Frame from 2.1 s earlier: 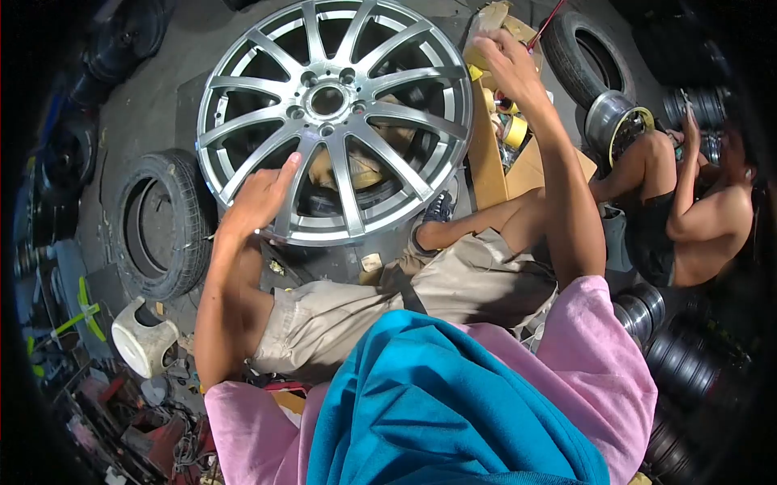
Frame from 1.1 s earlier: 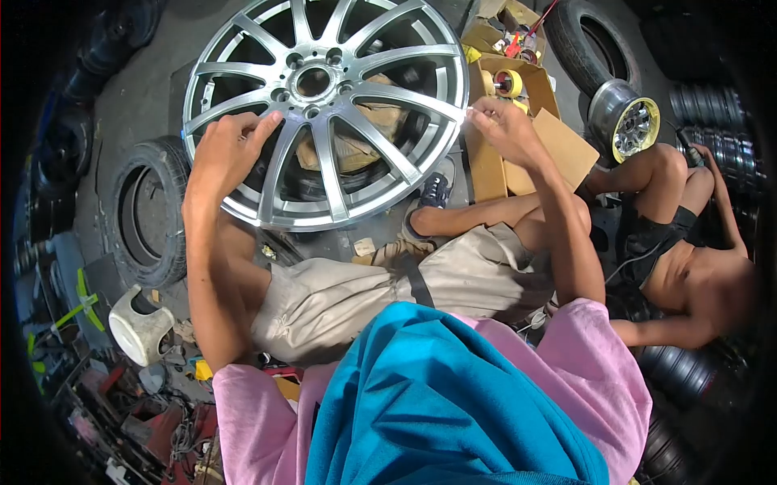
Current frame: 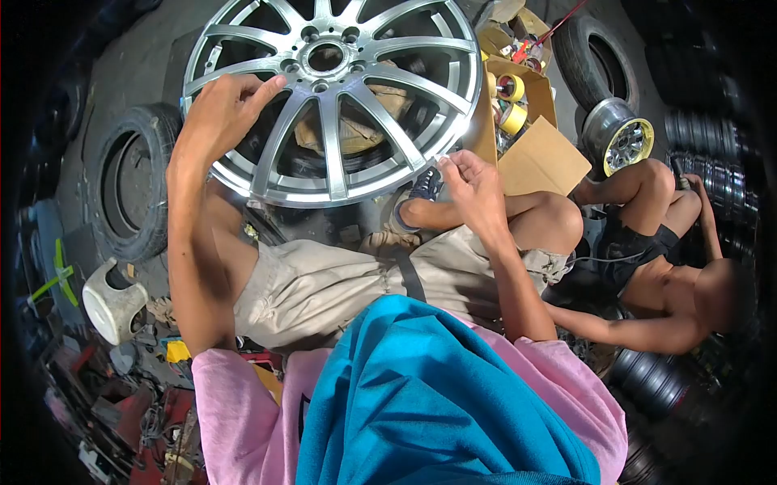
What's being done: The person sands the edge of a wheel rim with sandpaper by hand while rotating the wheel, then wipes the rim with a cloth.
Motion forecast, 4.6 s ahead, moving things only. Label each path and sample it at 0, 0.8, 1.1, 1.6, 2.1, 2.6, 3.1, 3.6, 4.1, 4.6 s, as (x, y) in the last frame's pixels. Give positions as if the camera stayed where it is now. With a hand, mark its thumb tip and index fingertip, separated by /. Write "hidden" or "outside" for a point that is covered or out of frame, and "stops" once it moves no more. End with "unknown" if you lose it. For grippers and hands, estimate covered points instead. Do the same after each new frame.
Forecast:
silver multi-spoke alloy wheel: (325, 62) (322, 65) (322, 65) (323, 61) (330, 59) (330, 60) (342, 52) stops
small folded sandpaper piece: (442, 161) (368, 219) (343, 228) (471, 83) (494, 112) (481, 108) (513, 53) (495, 81) (487, 110) (463, 146)
left hand: (284, 80)/(259, 97) (280, 84)/(255, 102) (278, 84)/(253, 103) (213, 46)/(203, 64) (235, 40)/(219, 59) (249, 56)/(232, 82) (283, 89)/(258, 110) (283, 82)/(263, 93) (294, 72)/(271, 88) (294, 72)/(271, 87)
right hand: (443, 162)/(445, 171) (362, 201)/(361, 214) (335, 206)/(336, 224) (468, 79)/(460, 80) (465, 112)/(479, 126) (455, 111)/(453, 110) (515, 55)/(514, 60) (499, 83)/(493, 90) (495, 114)/(488, 122) (464, 147)/(462, 154)

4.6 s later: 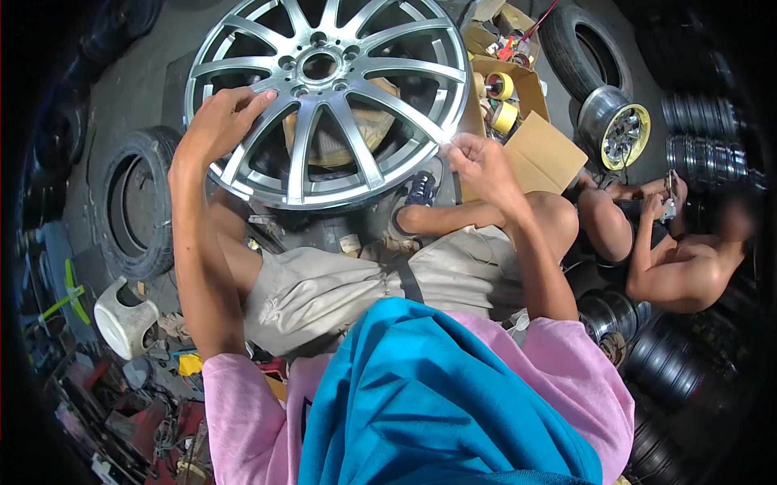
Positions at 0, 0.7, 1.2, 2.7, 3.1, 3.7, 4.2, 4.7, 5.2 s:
small folded sandpaper piece: (446, 148) (422, 171) (374, 197) (348, 191) (413, 95) (464, 118) (489, 41) (486, 69) (475, 87)
left hand: (274, 93)/(256, 108) (265, 95)/(252, 109) (260, 100)/(247, 112) (326, 180)/(321, 170) (286, 87)/(283, 100) (235, 79)/(223, 105) (275, 124)/(265, 162) (279, 107)/(263, 127) (294, 105)/(275, 116)
right hand: (446, 149)/(447, 156) (421, 173)/(422, 181) (373, 198)/(375, 209) (342, 177)/(337, 187) (416, 100)/(413, 103) (433, 121)/(441, 130) (463, 31)/(468, 52) (490, 67)/(487, 72) (480, 89)/(480, 93)

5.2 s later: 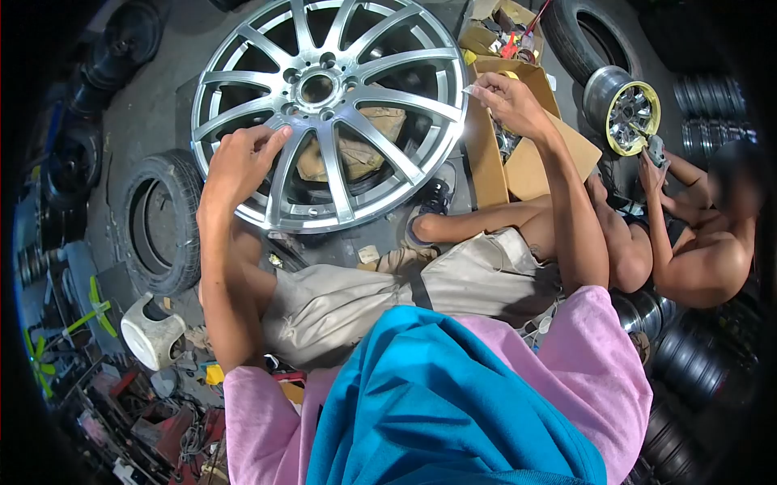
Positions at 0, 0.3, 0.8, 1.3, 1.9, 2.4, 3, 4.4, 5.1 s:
small folded sandpaper piece: (471, 90) (471, 80) (470, 89) (470, 111) (465, 133) (445, 166) (427, 186) (365, 244) (361, 238)
left hand: (289, 131)/(274, 141) (288, 130)/(274, 140) (290, 127)/(276, 139) (294, 123)/(277, 138) (288, 124)/(270, 141) (283, 125)/(267, 141) (279, 127)/(260, 148) (271, 136)/(257, 144) (262, 130)/(253, 137)
right hand: (475, 92)/(477, 95) (476, 81)/(477, 81) (475, 90)/(478, 90) (472, 114)/(475, 117) (466, 132)/(469, 134) (445, 170)/(448, 177) (427, 189)/(431, 197) (355, 228)/(357, 237) (350, 215)/(349, 217)

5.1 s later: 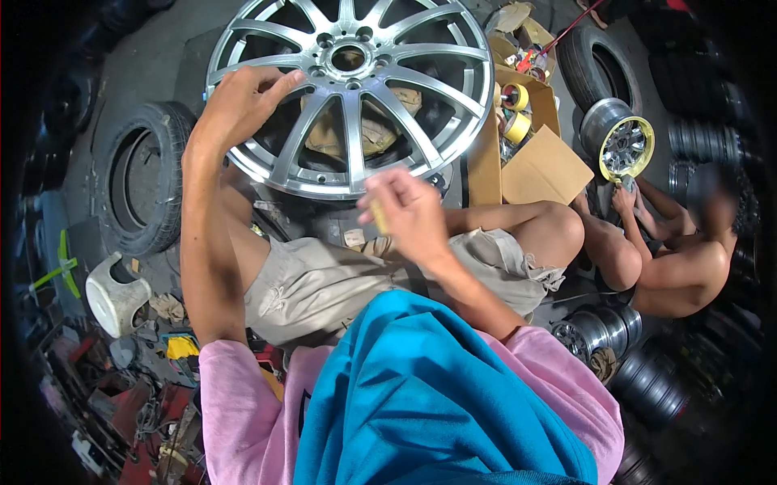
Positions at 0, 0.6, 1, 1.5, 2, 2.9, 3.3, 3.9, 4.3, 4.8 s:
small folded sandpaper piece: (378, 209) (502, 116) (488, 118) (494, 52) (493, 114) (429, 154) (439, 150) (419, 170) (406, 192) (390, 196)
left hand: (300, 79)/(282, 86) (269, 42)/(252, 56) (265, 41)/(248, 65) (271, 70)/(255, 103) (289, 61)/(278, 71) (537, 132)/(482, 81) (364, 58)/(342, 56) (272, 61)/(261, 64) (266, 55)/(254, 59) (263, 56)/(250, 62)
right hand: (371, 183)/(367, 186) (479, 115)/(478, 121) (458, 107)/(456, 120) (477, 38)/(489, 53) (498, 124)/(494, 124) (428, 155)/(423, 163) (443, 149)/(437, 161) (420, 167)/(414, 178) (399, 173)/(390, 184) (384, 180)/(377, 192)

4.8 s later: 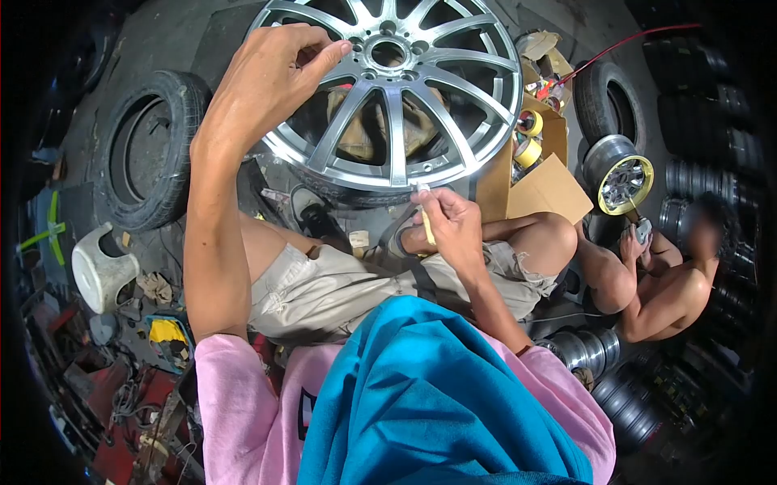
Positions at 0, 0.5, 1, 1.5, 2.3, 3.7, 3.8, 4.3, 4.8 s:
small folded sandpaper piece: (425, 210) (393, 214) (380, 215) (348, 213) (471, 144) (514, 133) (512, 130) (524, 108) (532, 91)
left hand: (344, 48)/(320, 48) (338, 51)/(318, 49) (325, 48)/(307, 47) (328, 41)/(306, 44) (281, 31)/(263, 42) (313, 24)/(287, 49) (315, 27)/(287, 55) (345, 79)/(323, 130) (285, 28)/(285, 36)
right hand: (423, 194)/(412, 203) (386, 195)/(379, 206) (373, 189)/(366, 203) (344, 188)/(337, 204) (478, 114)/(453, 115) (494, 118)/(496, 141) (494, 115)/(489, 138) (523, 51)/(517, 67) (542, 80)/(552, 83)

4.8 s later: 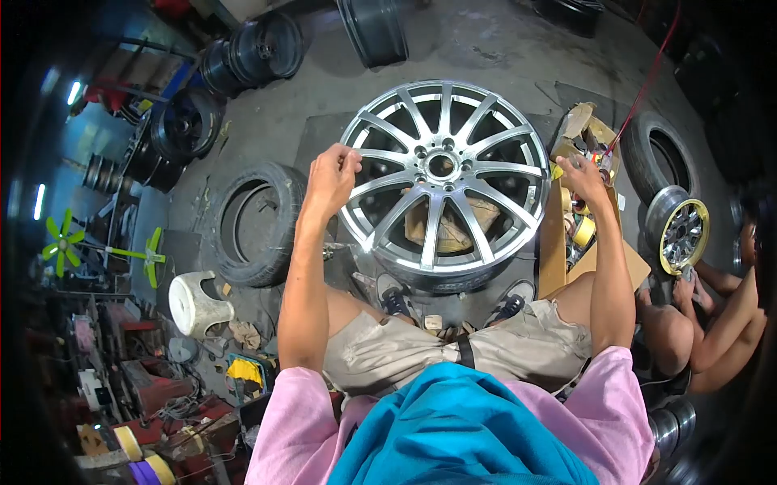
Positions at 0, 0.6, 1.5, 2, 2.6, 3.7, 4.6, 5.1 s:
small folded sandpaper piece: (557, 170) (553, 146) (524, 249) (517, 254) (489, 270) (453, 290) (432, 288) (529, 202)
left hand: (352, 154)/(354, 159) (406, 163)/(408, 158) (395, 157)/(404, 154) (391, 162)/(398, 159) (394, 160)/(401, 157) (391, 163)/(398, 161) (391, 166)/(398, 164) (344, 126)/(346, 139)
right hand: (558, 157)/(575, 157) (559, 146)/(555, 149) (523, 249)/(522, 256) (515, 256)/(513, 263) (487, 271)/(484, 277) (449, 276)/(445, 283) (428, 278)/(424, 285) (526, 203)/(523, 198)

